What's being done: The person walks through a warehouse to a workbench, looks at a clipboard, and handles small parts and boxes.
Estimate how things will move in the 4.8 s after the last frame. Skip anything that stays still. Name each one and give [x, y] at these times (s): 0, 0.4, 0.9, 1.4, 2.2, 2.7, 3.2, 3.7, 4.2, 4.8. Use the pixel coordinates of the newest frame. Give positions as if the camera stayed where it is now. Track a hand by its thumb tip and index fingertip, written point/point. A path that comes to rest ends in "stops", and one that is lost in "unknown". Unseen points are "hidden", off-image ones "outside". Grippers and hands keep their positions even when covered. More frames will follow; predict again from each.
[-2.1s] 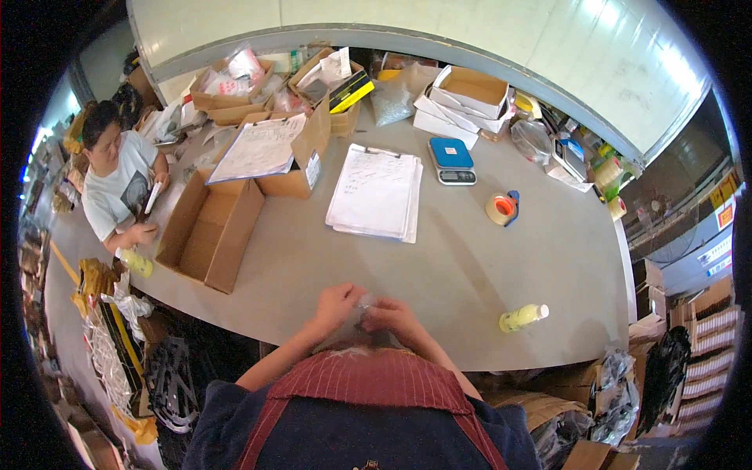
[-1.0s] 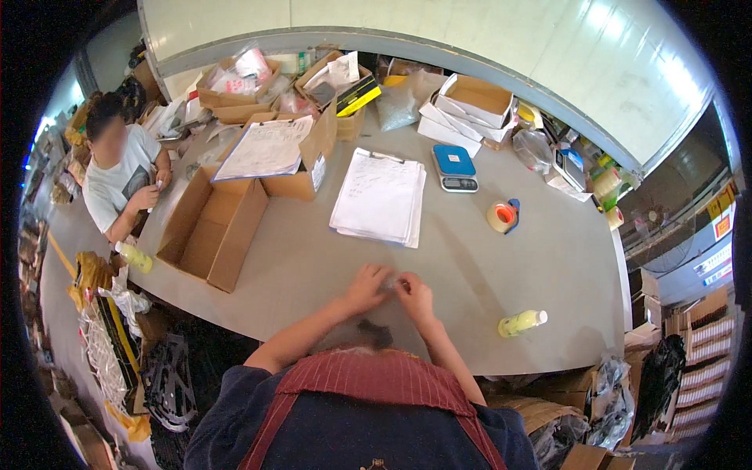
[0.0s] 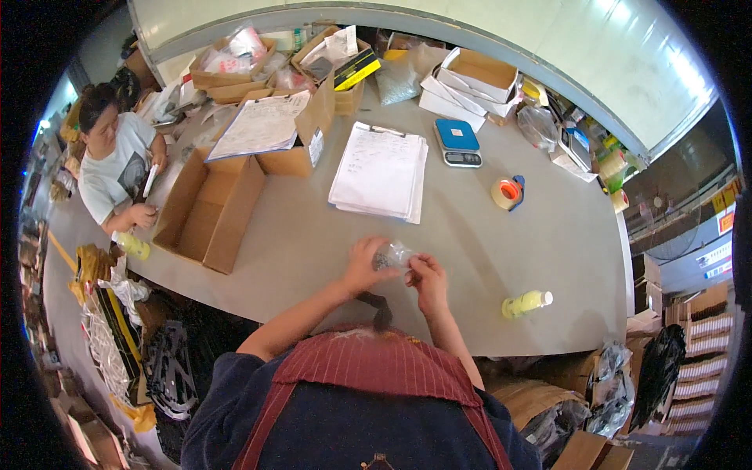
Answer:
bunch of small metal screws: hidden hidden hidden hidden [367, 258] [386, 260] stops
left hand: [394, 266]/[387, 244] [392, 268]/[385, 260] [387, 292]/[386, 265] [380, 286]/[381, 263] [366, 274]/[355, 275] [359, 275]/[349, 279] [359, 270]/[347, 275] stops
right hand: [418, 260]/[415, 255] [403, 268]/[398, 261] [394, 288]/[379, 280] [391, 291]/[375, 283] [378, 262]/[379, 252] [403, 260]/[399, 258] [401, 267]/[398, 257] [392, 266]/[390, 261] [368, 266]/[363, 262] [398, 260]/[394, 253]

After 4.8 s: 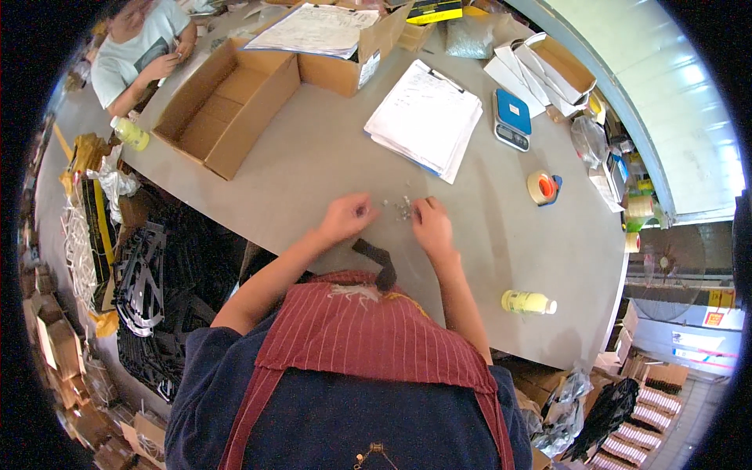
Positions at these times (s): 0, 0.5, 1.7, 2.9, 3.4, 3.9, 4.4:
bunch of small metal screws: [402, 209] [402, 209] [402, 209] [352, 211] [357, 215] stops
right hand: [418, 214]/[416, 206] [382, 213]/[379, 207] [420, 212]/[421, 204] [402, 220]/[402, 212] [394, 219]/[393, 206] [396, 220]/[406, 214] [400, 221]/[404, 214]

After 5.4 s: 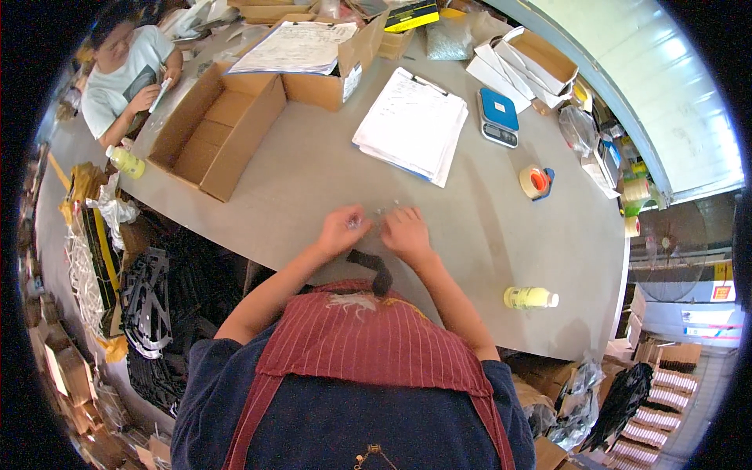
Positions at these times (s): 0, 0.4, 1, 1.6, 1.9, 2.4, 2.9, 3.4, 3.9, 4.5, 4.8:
right hand: [386, 230]/[388, 221] [379, 222]/[383, 217] [394, 214]/[395, 206] [406, 214]/[406, 209] [413, 213]/[411, 209] [370, 224]/[363, 218] [401, 216]/[409, 213] [382, 227]/[386, 217] [398, 204]/[392, 197] [391, 213]/[388, 209] [369, 221]/[364, 214]

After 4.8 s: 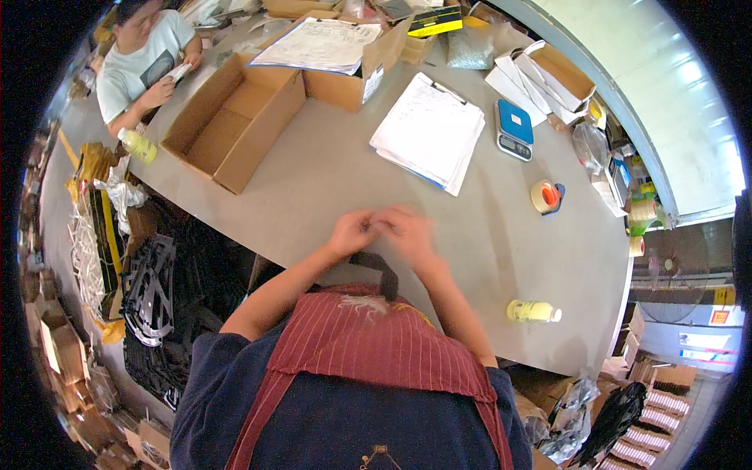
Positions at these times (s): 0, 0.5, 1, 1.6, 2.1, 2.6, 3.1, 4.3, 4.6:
right hand: [383, 225]/[378, 218] [400, 221]/[396, 215] [400, 219]/[399, 215] [393, 230]/[397, 223] [389, 222]/[387, 214] [375, 226]/[374, 219] [386, 232]/[374, 225] [381, 228]/[386, 221] [390, 224]/[393, 222]

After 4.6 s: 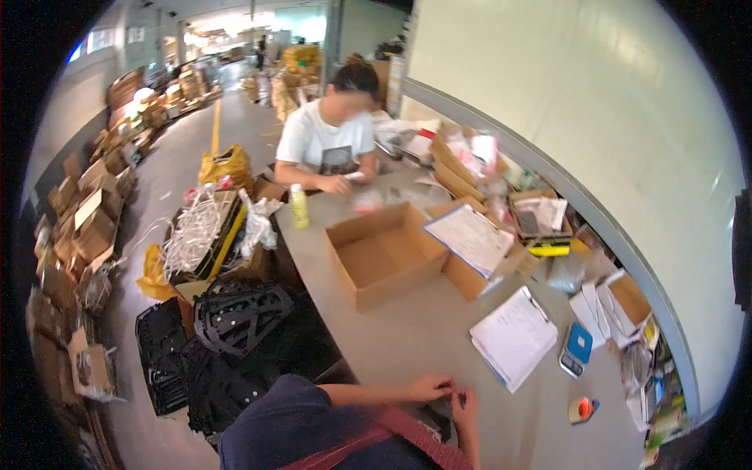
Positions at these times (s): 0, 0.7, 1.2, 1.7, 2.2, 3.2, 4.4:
small clear plastic bag: hidden [459, 421] [449, 404] [452, 409] [451, 407] [463, 432] [497, 413]
left hand: [449, 390]/[449, 385] [453, 392]/[452, 389] [454, 398]/[451, 393] [455, 398]/[453, 392] [455, 399]/[452, 394] [430, 345]/[433, 339] [433, 342]/[435, 339]
right hand: [451, 394]/[454, 393] [464, 418]/[468, 418] [452, 401]/[457, 399] [453, 408]/[459, 407] [455, 412]/[460, 411] [469, 420]/[461, 418] [496, 413]/[490, 409]

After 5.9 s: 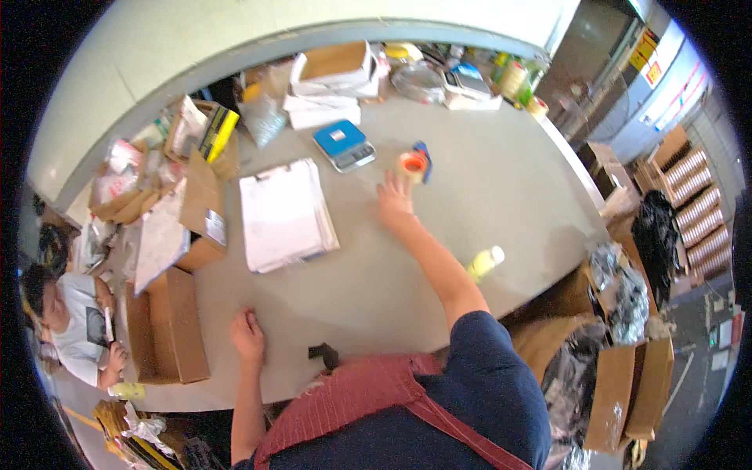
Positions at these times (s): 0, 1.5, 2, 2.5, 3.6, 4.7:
tape roll with orange and blue dispenser: [414, 164] [472, 132] stops
blue digital scale: [344, 146] [360, 141] [395, 128] [401, 117] stops
left hand: [251, 316]/[251, 310] [255, 322]/[253, 314] [254, 324]/[252, 317] [251, 318]/[246, 309] [252, 304]/[247, 294] [256, 316]/[256, 304]
right hand: [381, 204]/[383, 186] [361, 163]/[372, 148] [391, 144]/[411, 136] [362, 195]/[370, 181] [648, 391]/[665, 380] [613, 407]/[622, 403]

